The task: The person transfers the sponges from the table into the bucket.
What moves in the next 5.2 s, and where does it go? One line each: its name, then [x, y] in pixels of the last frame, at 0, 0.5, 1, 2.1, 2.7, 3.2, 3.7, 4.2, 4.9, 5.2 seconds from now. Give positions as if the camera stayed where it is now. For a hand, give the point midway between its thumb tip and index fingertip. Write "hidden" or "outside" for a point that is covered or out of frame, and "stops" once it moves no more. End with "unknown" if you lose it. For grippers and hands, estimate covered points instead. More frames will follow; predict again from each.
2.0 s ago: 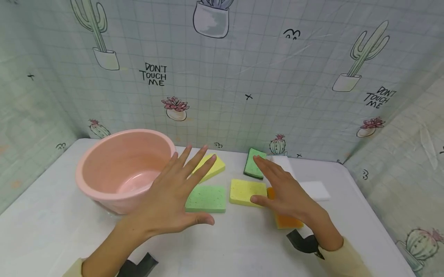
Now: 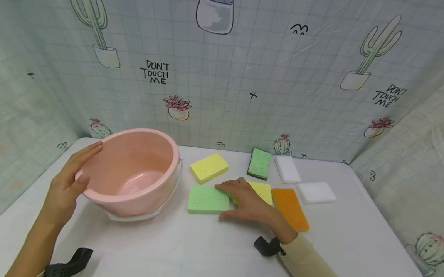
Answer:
light green sponge: [209, 200] [210, 198] [209, 188] [181, 148] [137, 154] [125, 165] [120, 174] [121, 177] [133, 188] [133, 188]
right hand: [215, 203] [218, 199] [220, 190] [197, 155] [154, 158] [135, 167] [135, 178] [128, 175] [135, 160] [147, 153]

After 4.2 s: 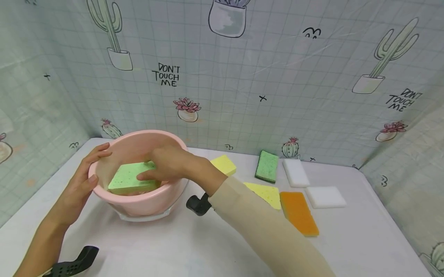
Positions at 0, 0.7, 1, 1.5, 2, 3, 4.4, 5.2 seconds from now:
light green sponge: [133, 178] [144, 188] stops
right hand: [139, 176] [146, 161] [158, 154] [188, 153] [210, 166] [257, 190] [272, 200] [271, 201]

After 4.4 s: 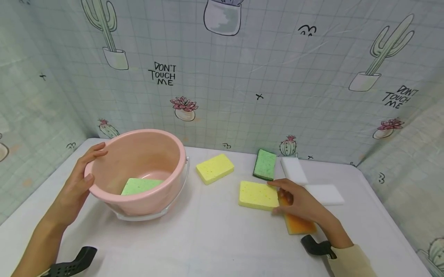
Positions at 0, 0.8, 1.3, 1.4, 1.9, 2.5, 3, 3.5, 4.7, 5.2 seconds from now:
yellow sponge: [259, 195] [259, 197] [259, 193] [259, 192] [254, 184] [235, 164] [218, 156] [190, 154] [139, 164] [136, 177]
right hand: [269, 199] [269, 199] [270, 197] [270, 195] [267, 188] [251, 171] [234, 163] [207, 159] [153, 163] [145, 177]

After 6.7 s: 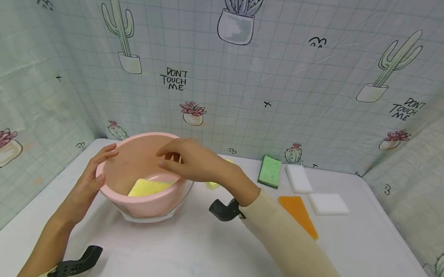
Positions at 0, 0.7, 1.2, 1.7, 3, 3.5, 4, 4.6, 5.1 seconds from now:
yellow sponge: [219, 177] [219, 177] [219, 177] [219, 177] [221, 179] [221, 179] [223, 166] [221, 150] [193, 145]
right hand: [157, 162] [207, 158] [229, 161] [233, 166] [228, 178] [228, 185] [232, 174] [232, 158] [206, 151]

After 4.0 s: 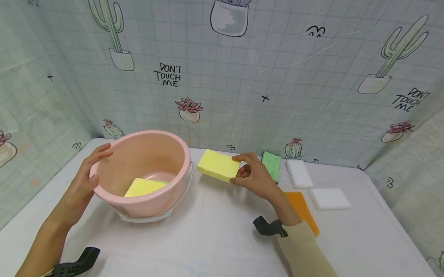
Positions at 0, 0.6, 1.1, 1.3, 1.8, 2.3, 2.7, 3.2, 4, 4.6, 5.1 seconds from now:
yellow sponge: [219, 165] [216, 148] [186, 143] [169, 148] [142, 163] [130, 171] [130, 172] [132, 174] [141, 185] stops
right hand: [230, 171] [229, 156] [202, 150] [186, 153] [155, 164] [143, 169] [141, 166] [150, 167] [157, 169] [159, 158] [189, 155]

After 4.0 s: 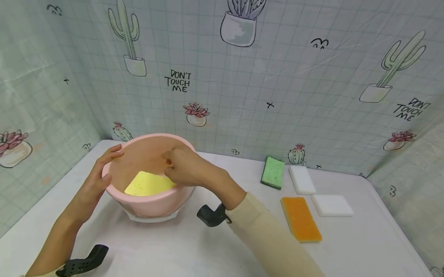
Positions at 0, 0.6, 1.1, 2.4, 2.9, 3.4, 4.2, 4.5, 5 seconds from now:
orange sponge: [302, 219] [302, 219] [302, 219] [302, 219] [302, 219] [302, 219] [279, 214] [274, 213] [268, 219]
right hand: [166, 169] [169, 158] [198, 156] [249, 182] [282, 191] [301, 199] [294, 209] [288, 212] [285, 218]

